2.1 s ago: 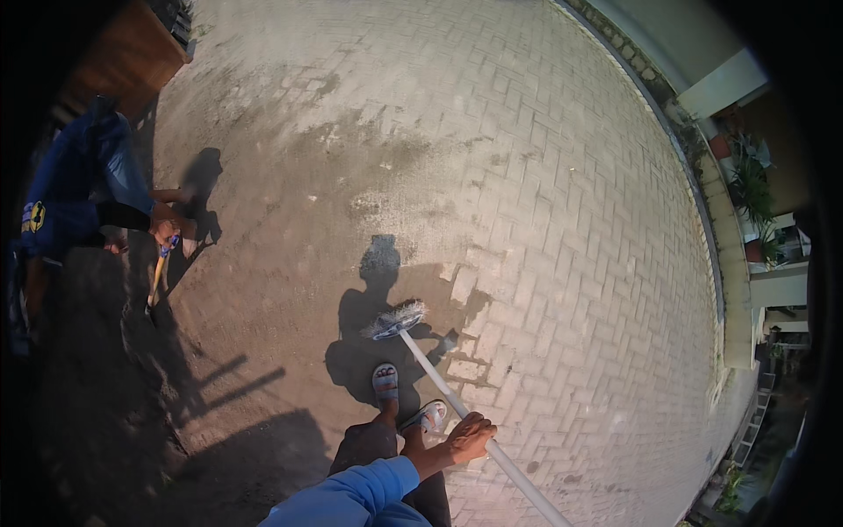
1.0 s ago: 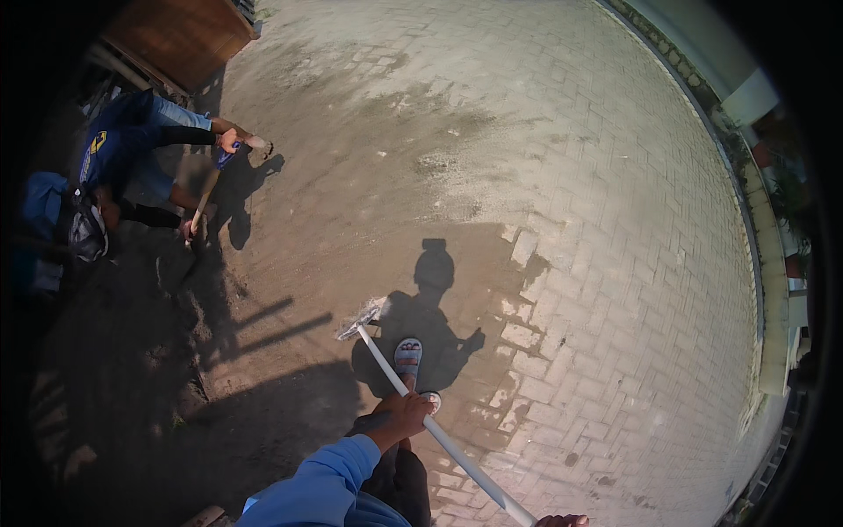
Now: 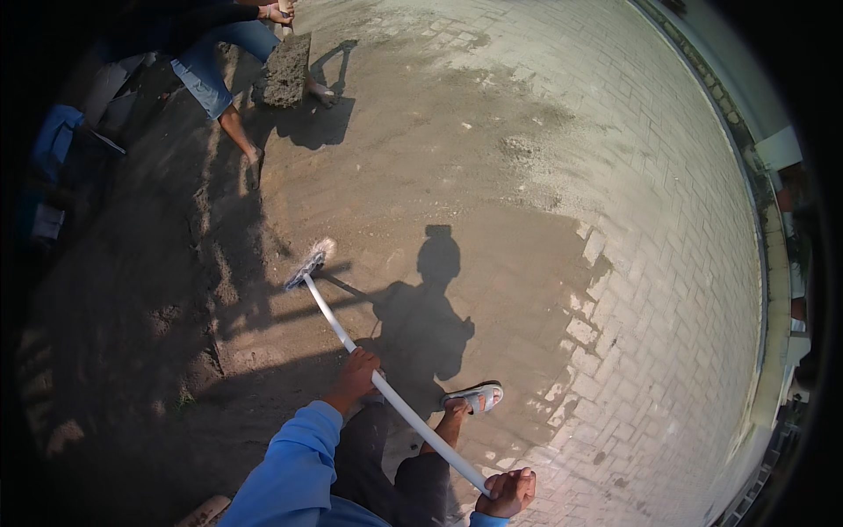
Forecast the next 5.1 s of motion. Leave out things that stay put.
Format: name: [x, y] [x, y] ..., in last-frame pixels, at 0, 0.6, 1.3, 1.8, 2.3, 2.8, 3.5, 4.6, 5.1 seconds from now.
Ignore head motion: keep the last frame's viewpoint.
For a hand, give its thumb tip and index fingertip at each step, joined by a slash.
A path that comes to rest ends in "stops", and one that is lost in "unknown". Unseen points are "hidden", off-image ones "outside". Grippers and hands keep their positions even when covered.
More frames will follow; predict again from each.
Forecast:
broom with long white handle: [377, 379] [413, 394] [443, 456] [375, 475] [434, 495] outside outside [782, 338] [710, 226]
left hand: [381, 376]/[374, 370] [457, 441]/[453, 435] [471, 492]/[473, 488] [352, 440]/[353, 436] [442, 507]/[446, 506] outside/[388, 526] [364, 506]/[361, 500] unknown
right hand: [534, 473]/[517, 478] outside outside outside outside outside outside [756, 314]/[757, 315] [674, 241]/[681, 234]

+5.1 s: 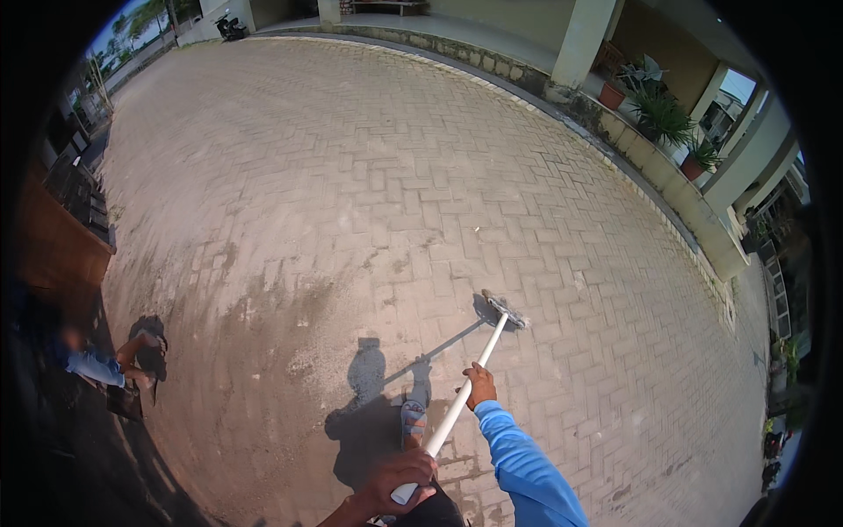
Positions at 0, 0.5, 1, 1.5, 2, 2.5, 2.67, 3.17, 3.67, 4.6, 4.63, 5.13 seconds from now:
broom with long white handle: [464, 394] [370, 368] [456, 241] [363, 274] [344, 293] [240, 371] [304, 359] [285, 406] [386, 368] [261, 486] [256, 489] [275, 461]
left hand: [434, 487]/[429, 482] [359, 451]/[332, 449] [450, 282]/[442, 278] [383, 210]/[370, 213] [318, 320]/[313, 321] [150, 429]/[149, 426] [204, 445]/[193, 442] [254, 419]/[236, 437] [297, 447]/[285, 453] outside outside outside
right hand: [459, 390]/[465, 374] [358, 403]/[359, 393] [455, 262]/[454, 252] [347, 335]/[346, 328] [355, 322]/[350, 313] [262, 413]/[260, 400] [321, 389]/[324, 379] [288, 439]/[284, 428] [376, 376]/[383, 382] [273, 477]/[278, 477] [267, 482]/[270, 481] [291, 448]/[296, 450]

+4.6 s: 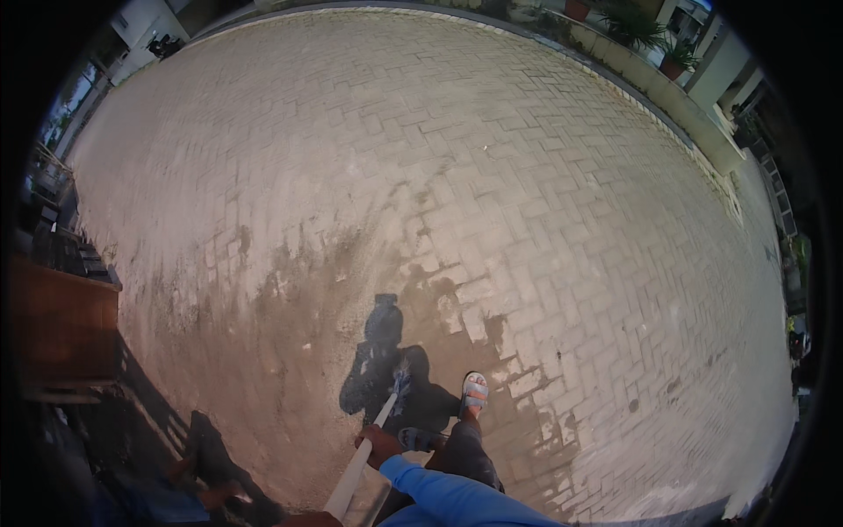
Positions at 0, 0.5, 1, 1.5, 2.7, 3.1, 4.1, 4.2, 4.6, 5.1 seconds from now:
broom with long white handle: [367, 444] [387, 399] [330, 454] [340, 381] [297, 522] [309, 517] outside outside outside outside
left hand: outside outside outside [318, 451]/[304, 456] outside outside outside outside outside outside
right hand: [361, 440]/[364, 438] [382, 390]/[387, 391] [327, 449]/[330, 444] [338, 395]/[342, 392] [306, 495]/[310, 493] [310, 500]/[315, 498] outside outside [333, 523]/[338, 522] outside

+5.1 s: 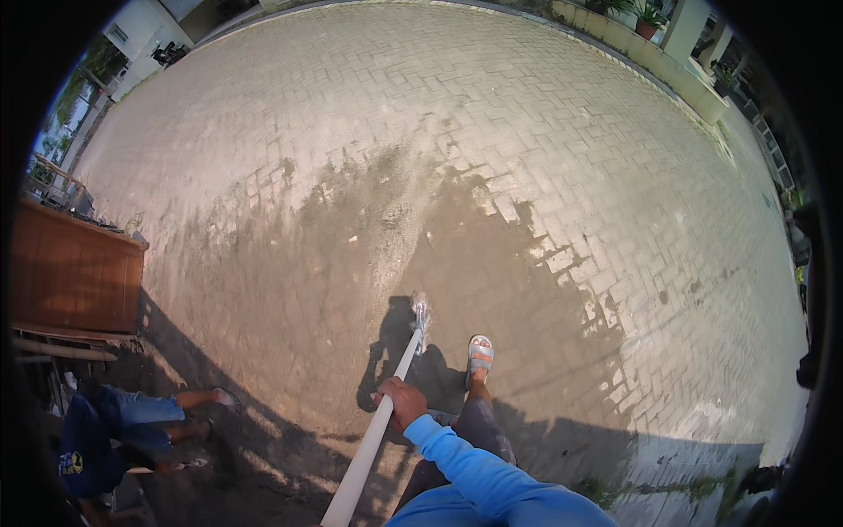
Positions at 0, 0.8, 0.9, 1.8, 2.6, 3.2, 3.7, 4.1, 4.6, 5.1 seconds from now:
broom with long white handle: [386, 406] [418, 266] [434, 207] [420, 118] [373, 119] [392, 88] [413, 70] [381, 60] [373, 87] [384, 73]
left hand: outside [394, 466]/[371, 453] [414, 330]/[392, 341] [398, 43]/[383, 61] [344, 33]/[325, 52] [390, 1]/[384, 5] [397, 29]/[395, 38] outside [376, 13]/[374, 22] [360, 22]/[358, 33]
right hand: [377, 403]/[381, 398] [403, 275]/[411, 275] [421, 225]/[427, 230] [403, 172]/[411, 176] [370, 182]/[374, 177] [383, 161]/[385, 154] [418, 113]/[415, 105] [380, 122]/[375, 117] [368, 148]/[366, 143] [383, 124]/[384, 119]

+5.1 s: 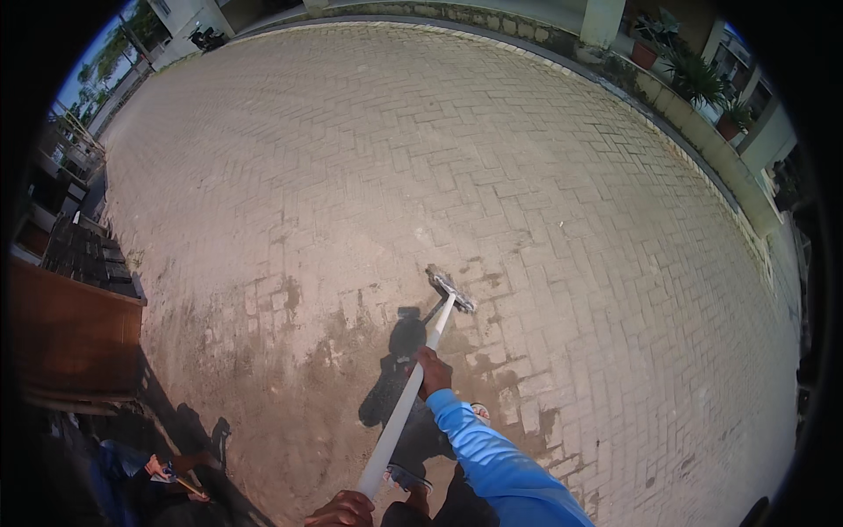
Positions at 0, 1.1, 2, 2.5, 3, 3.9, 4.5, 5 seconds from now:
broom with long white handle: [418, 374] [360, 478] [348, 519] outside outside outside outside outside
right hand: [408, 375]/[411, 365] [358, 465]/[358, 455] [338, 487]/[343, 486] [348, 499]/[357, 493] [332, 522]/[339, 519] outside outside outside

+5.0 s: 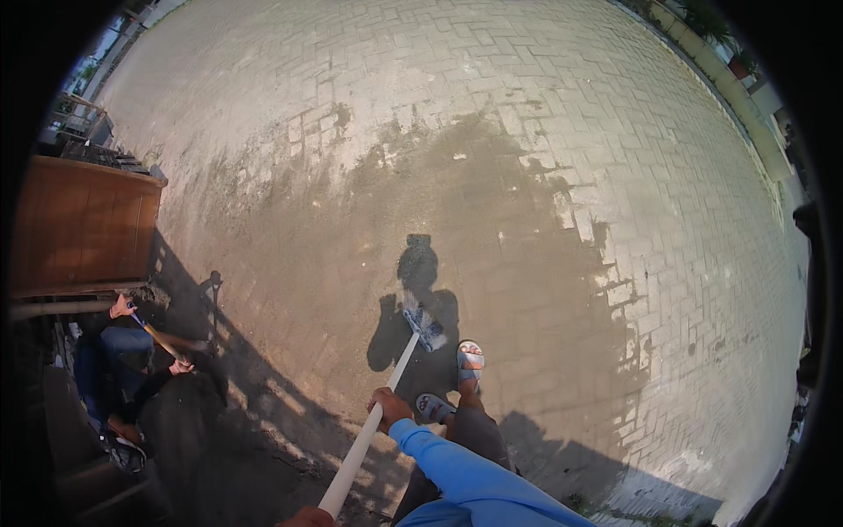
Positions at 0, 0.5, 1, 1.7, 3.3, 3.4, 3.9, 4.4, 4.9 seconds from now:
broom with long white handle: [377, 412] [382, 415] [329, 503] [389, 492] [396, 488] [394, 488] [353, 456] [387, 285] [465, 58]
left hand: outside outside outside outside outside outside outside outside [384, 16]/[371, 32]
right hand: [370, 408]/[374, 403] [384, 392]/[394, 391] [335, 476]/[339, 476] [391, 449]/[398, 448] [380, 454]/[383, 452] [379, 450]/[382, 445] [355, 419]/[362, 400] [427, 262]/[436, 243] [480, 98]/[486, 104]

